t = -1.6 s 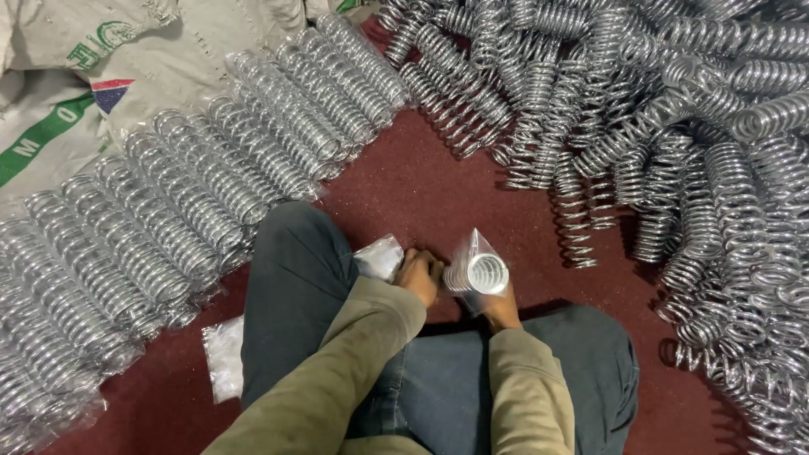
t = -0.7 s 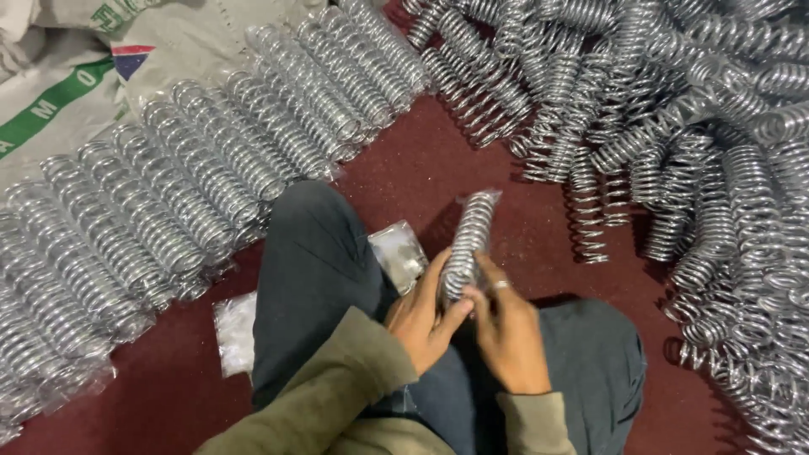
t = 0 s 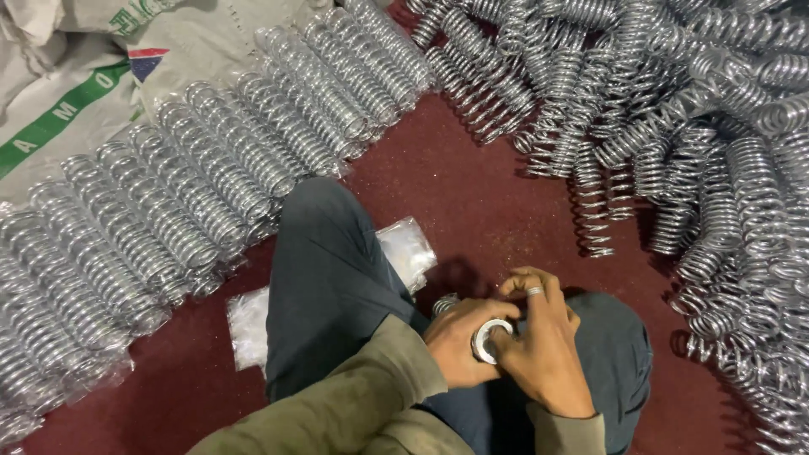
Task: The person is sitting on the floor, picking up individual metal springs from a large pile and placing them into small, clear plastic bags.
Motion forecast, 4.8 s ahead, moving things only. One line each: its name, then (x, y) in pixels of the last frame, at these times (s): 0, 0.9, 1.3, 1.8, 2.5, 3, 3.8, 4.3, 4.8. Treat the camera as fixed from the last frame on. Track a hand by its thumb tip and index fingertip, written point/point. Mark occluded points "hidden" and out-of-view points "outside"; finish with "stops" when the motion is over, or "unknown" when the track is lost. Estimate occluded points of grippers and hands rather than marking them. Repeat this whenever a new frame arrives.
chrome coil spring: (475, 329) (267, 123) stops
chrome coil spring: (592, 205) (592, 203) (563, 208) (482, 264) (482, 258) (482, 258) (484, 259) (480, 266) (469, 256)
clear plastic bag: (478, 331) (267, 124) stops
clear plastic bag: hidden hidden hidden hidden (458, 355) (436, 341) (482, 269) (494, 262) (469, 256)
left hand: (504, 360)/(517, 314) (360, 199)/(350, 168) (403, 248)/(399, 227) (401, 228)/(397, 224) (423, 292)/(463, 270) (439, 265)/(441, 304) (448, 250)/(451, 250) (459, 283)/(464, 251) (470, 320)/(456, 250)
right hand: (506, 336)/(502, 293) (575, 258)/(593, 232) (514, 268)/(517, 233) (475, 241)/(488, 231) (539, 270)/(532, 274) (480, 307)/(473, 314) (470, 255)/(475, 249) (462, 297)/(474, 271) (495, 275)/(484, 260)

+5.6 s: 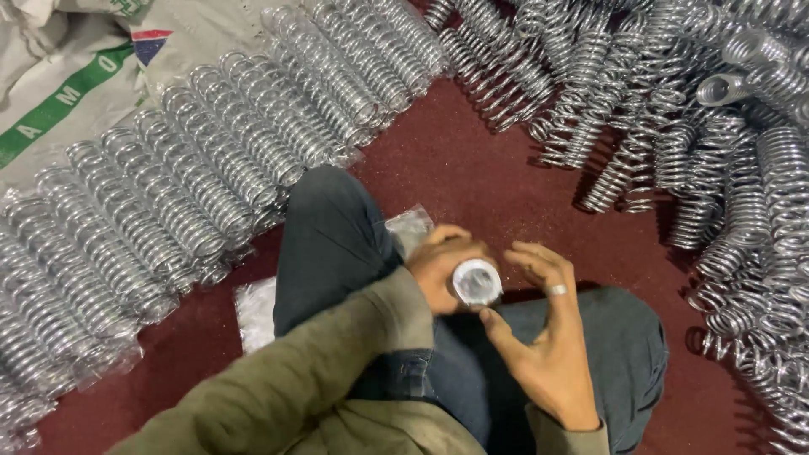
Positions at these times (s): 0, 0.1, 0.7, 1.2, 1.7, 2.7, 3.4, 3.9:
chrome coil spring: (470, 276) (432, 226) (303, 92) stops
chrome coil spring: (568, 111) (568, 111) (569, 109) (523, 185) (507, 245) (522, 246) (516, 243) (500, 241)
clear plastic bag: (473, 278) (436, 234) (303, 92) stops
clear plastic bag: hidden hidden hidden hidden (415, 229) (503, 374) (511, 293) (537, 261)
left hand: (492, 311)/(492, 272) (448, 225)/(462, 220) (397, 200)/(389, 169) (406, 220)/(406, 214) (414, 213)/(409, 187) (507, 316)/(505, 352) (496, 224)/(497, 231) (461, 228)/(455, 231)
right hand: (486, 309)/(504, 259) (492, 315)/(508, 274) (543, 189)/(560, 157) (481, 251)/(512, 212) (497, 213)/(519, 227) (544, 318)/(541, 333) (527, 231)/(519, 237) (490, 248)/(492, 252)

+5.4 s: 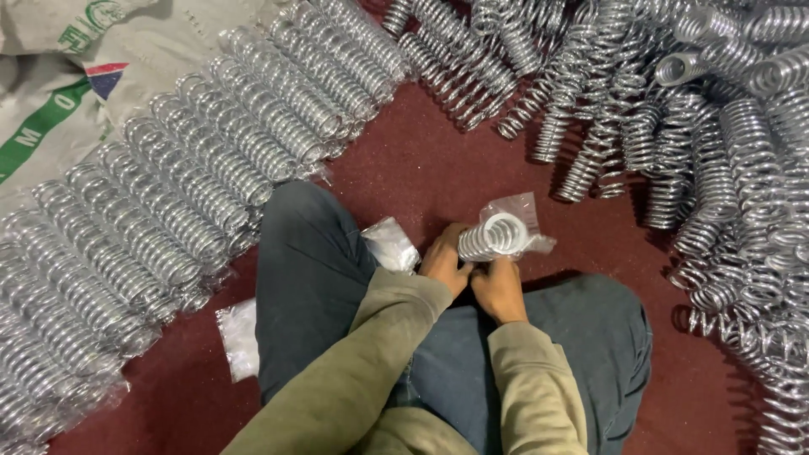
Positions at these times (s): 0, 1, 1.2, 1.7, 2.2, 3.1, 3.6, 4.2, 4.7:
chrome coil spring: (492, 239) (468, 334) (474, 311) (314, 73) (308, 77) stops
chrome coil spring: (590, 158) (590, 158) (590, 158) (590, 158) (590, 155) (534, 222) (489, 257) (489, 250) (489, 250)
clear plastic bag: (506, 231) (472, 340) (478, 314) (314, 73) (308, 77) stops
clear plastic bag: hidden hidden hidden hidden hidden hidden (422, 232) (458, 344) (470, 377)
left hand: (466, 263)/(472, 232) (521, 352)/(511, 343) (496, 333)/(488, 310) (365, 141)/(346, 77) (386, 226)/(360, 207) (373, 218)/(369, 210) (421, 222)/(407, 220) (448, 336)/(447, 289) (476, 307)/(480, 309)
right hand: (481, 274)/(479, 265) (517, 333)/(504, 294) (495, 313)/(501, 292) (550, 288)/(546, 285) (564, 183)/(598, 172) (480, 245)/(504, 225) (478, 253)/(562, 220) (528, 304)/(515, 306) (516, 303)/(510, 311)

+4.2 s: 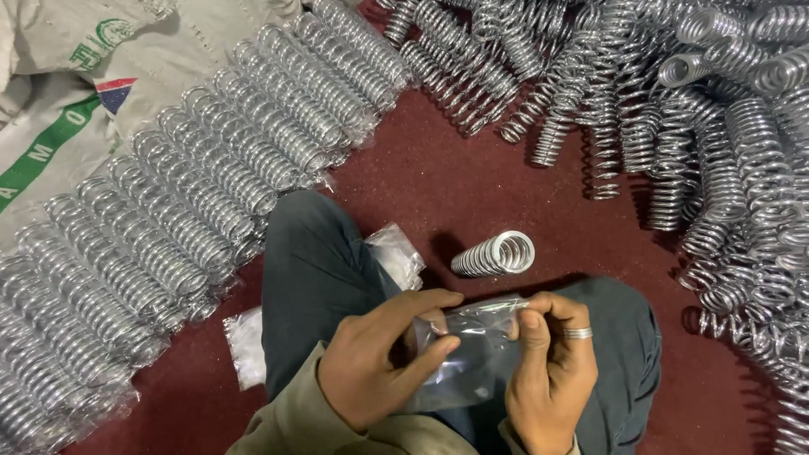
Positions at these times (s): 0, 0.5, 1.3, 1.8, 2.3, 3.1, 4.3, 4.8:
chrome coil spring: (494, 255) (494, 255) (503, 253) (502, 258) (492, 267) (486, 301) (351, 68) (338, 63)
clear plastic bag: (465, 351) (477, 383) (506, 289) (495, 258) (491, 258) (485, 301) (351, 68) (338, 63)
left hand: (455, 343)/(454, 296) (482, 313)/(486, 315) (495, 226)/(498, 241) (461, 249)/(453, 255) (479, 285)/(476, 248) (506, 294)/(517, 286) (391, 140)/(382, 79) (382, 235)/(366, 225)
right hand: (535, 311)/(522, 312) (523, 309)/(517, 317) (531, 235)/(525, 244) (495, 248)/(501, 243) (487, 280)/(490, 260) (476, 305)/(474, 301) (519, 318)/(518, 308) (534, 158)/(545, 129)

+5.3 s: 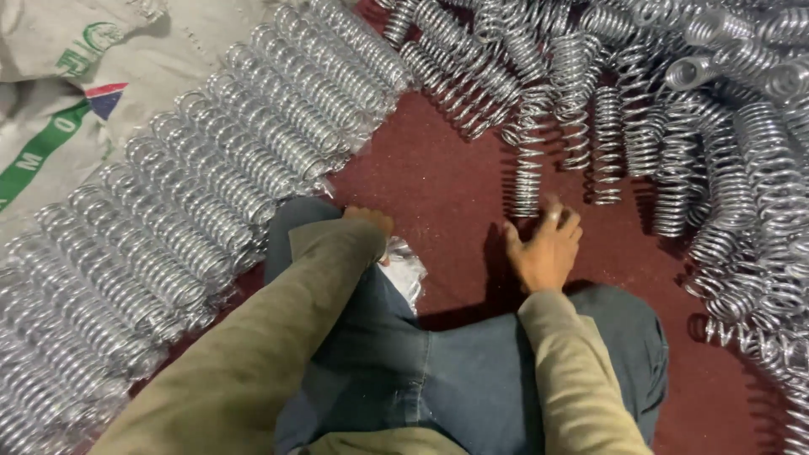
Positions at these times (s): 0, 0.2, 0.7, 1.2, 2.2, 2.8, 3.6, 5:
chrome coil spring: (530, 162) (525, 157) (529, 234) (500, 264) (501, 280) (501, 280) (493, 268) (484, 291)
clear plastic bag: hidden hidden hidden (403, 234) (485, 390) (446, 363) (483, 281) (484, 287)
left hand: (388, 261)/(380, 236) (382, 243)/(380, 238) (383, 237)/(379, 230) (382, 223)/(381, 187) (464, 309)/(497, 308) (472, 284)/(481, 305) (466, 248)/(467, 257) (482, 322)/(481, 277)
right hand: (507, 227)/(552, 203) (500, 204)/(540, 181) (476, 266)/(511, 236) (464, 277)/(482, 249) (558, 323)/(544, 322) (510, 324)/(507, 334) (498, 261)/(492, 267) (506, 285)/(495, 277)

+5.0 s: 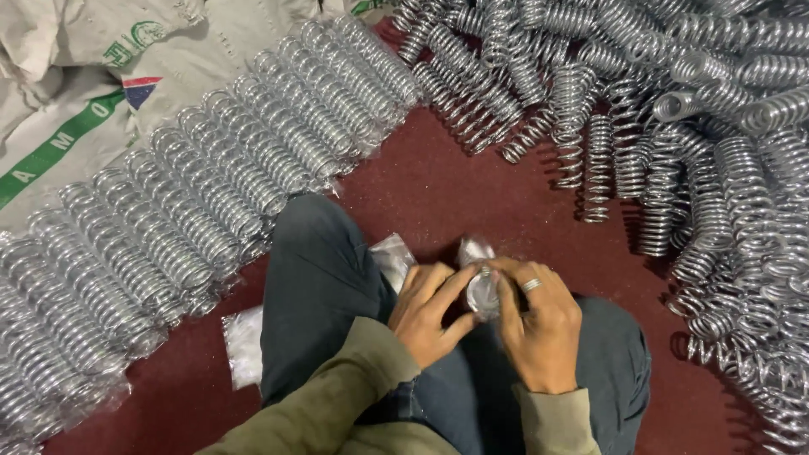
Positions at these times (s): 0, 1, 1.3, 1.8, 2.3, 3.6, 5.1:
chrome coil spring: (480, 281) (217, 240) (15, 335) outside outside hidden hidden
chrome coil spring: (569, 129) (569, 129) (569, 129) (569, 129) (569, 129) (511, 261) (496, 271)
clear plastic bag: (480, 278) (218, 240) (16, 335) outside outside hidden hidden
stack of clear plastic bags: (392, 259) (392, 259) (392, 259) (403, 272) (424, 266) stops
left hand: (476, 313)/(478, 270) (275, 290)/(244, 258) (51, 344)/outside (267, 352)/(251, 319) (261, 319)/(255, 304) (411, 254)/(400, 245) (485, 327)/(485, 348)
right hand: (501, 274)/(491, 265) (328, 416)/(318, 334) (435, 412)/(426, 338) (435, 290)/(440, 256) (443, 264)/(462, 228) (511, 241)/(522, 252) (536, 331)/(532, 348)

